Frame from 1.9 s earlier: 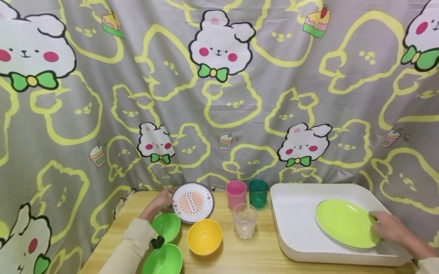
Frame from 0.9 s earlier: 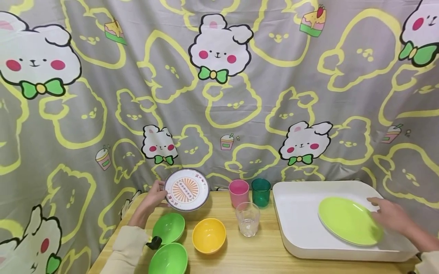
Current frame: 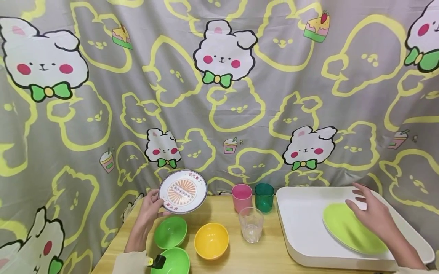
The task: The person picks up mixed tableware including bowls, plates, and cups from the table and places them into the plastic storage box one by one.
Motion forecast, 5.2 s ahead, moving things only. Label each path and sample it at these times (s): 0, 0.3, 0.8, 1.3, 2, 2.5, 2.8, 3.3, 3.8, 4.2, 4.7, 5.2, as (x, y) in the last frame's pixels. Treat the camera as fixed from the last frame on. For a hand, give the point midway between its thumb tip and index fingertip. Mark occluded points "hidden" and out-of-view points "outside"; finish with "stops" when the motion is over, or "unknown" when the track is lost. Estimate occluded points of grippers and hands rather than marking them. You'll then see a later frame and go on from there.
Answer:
white plate with sunburst pattern: (182, 192) (184, 190) (192, 190) (202, 192) (212, 194) (218, 195) (223, 197) (232, 202) (241, 207) (246, 208) (247, 209) (250, 206)
left hand: (162, 197) (162, 196) (169, 197) (180, 197) (190, 195) (195, 197) (200, 197) (209, 201) (218, 203) (223, 204) (225, 205) (227, 205)
right hand: (354, 194) (346, 192) (331, 185) (317, 182) (297, 186) (283, 189) (275, 192) (267, 195) (263, 200) (267, 202) (268, 202) (271, 197)

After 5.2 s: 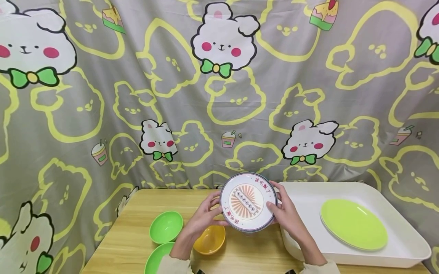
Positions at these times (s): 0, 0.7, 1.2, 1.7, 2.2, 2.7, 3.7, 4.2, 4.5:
white plate with sunburst pattern: (248, 202) (264, 197) (292, 193) (314, 195) (337, 201) (350, 208) hidden hidden hidden
green bowl: (166, 228) (166, 228) (166, 228) (166, 228) (166, 228) (166, 228) (161, 226) (162, 220) (162, 219)
left hand: (225, 201) (208, 196) (182, 198) (178, 207) (167, 212) (165, 215) (155, 219) (152, 216) (151, 214)
right hand: (270, 193) (286, 185) (313, 178) (331, 175) (349, 178) (363, 184) unknown

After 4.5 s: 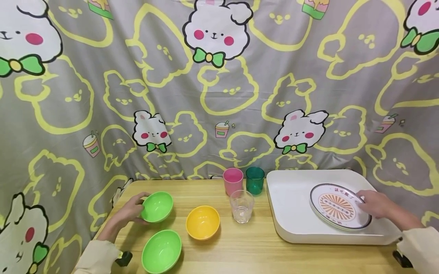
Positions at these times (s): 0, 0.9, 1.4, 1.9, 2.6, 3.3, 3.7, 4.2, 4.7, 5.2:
green bowl: (157, 208) (160, 198) (168, 192) (177, 187) (194, 186) (213, 189) (222, 191) (228, 193) (234, 193) (252, 186)
left hand: (147, 205) (149, 198) (155, 192) (164, 186) (182, 183) (202, 186) (211, 187) (217, 188) (222, 188) (225, 197)

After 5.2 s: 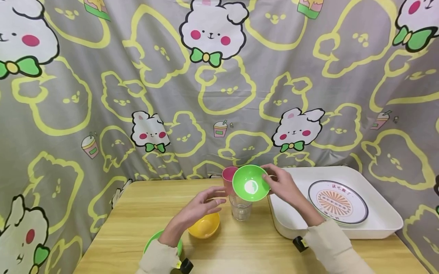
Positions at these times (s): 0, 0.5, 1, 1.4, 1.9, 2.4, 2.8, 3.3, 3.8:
green bowl: (251, 183) (277, 179) (286, 184) (286, 186) stops
yellow bowl: (204, 225) (204, 225) (204, 225) (204, 225) (204, 225) (205, 221) (203, 222) (199, 215) (199, 210)
left hand: (224, 196) (214, 200) (206, 203) (202, 207) (198, 213) (197, 214) (195, 214) (191, 209) (191, 203)
right hand: (262, 173) (287, 166) (294, 172) (297, 180) (298, 182) (298, 184) (301, 183) (300, 177) (298, 175)

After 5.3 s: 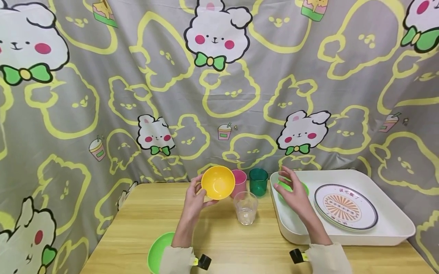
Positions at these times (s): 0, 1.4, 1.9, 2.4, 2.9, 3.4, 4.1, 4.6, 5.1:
yellow bowl: (218, 183) (242, 192) (245, 193) (246, 194) (259, 193) (280, 185) (293, 181) (293, 185) (293, 187)
left hand: (206, 183) (228, 187) (231, 188) (232, 189) (229, 193) (218, 201) (192, 225) (180, 238) (171, 241)
right hand: (279, 176) (254, 184) (256, 185) (257, 186) (273, 184) (292, 173) (304, 170) (305, 176) (306, 180)

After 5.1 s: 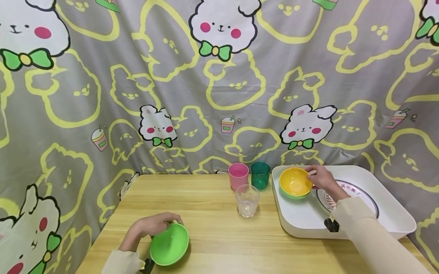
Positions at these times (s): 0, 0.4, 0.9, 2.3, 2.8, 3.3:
green bowl: (169, 244) (175, 235) (180, 218) (209, 180) (215, 174) (219, 176)
left hand: (174, 232) (179, 223) (179, 209) (195, 177) (200, 173) (204, 174)
right hand: (309, 175) (309, 175) (307, 171) (304, 165) (296, 163) (285, 168)

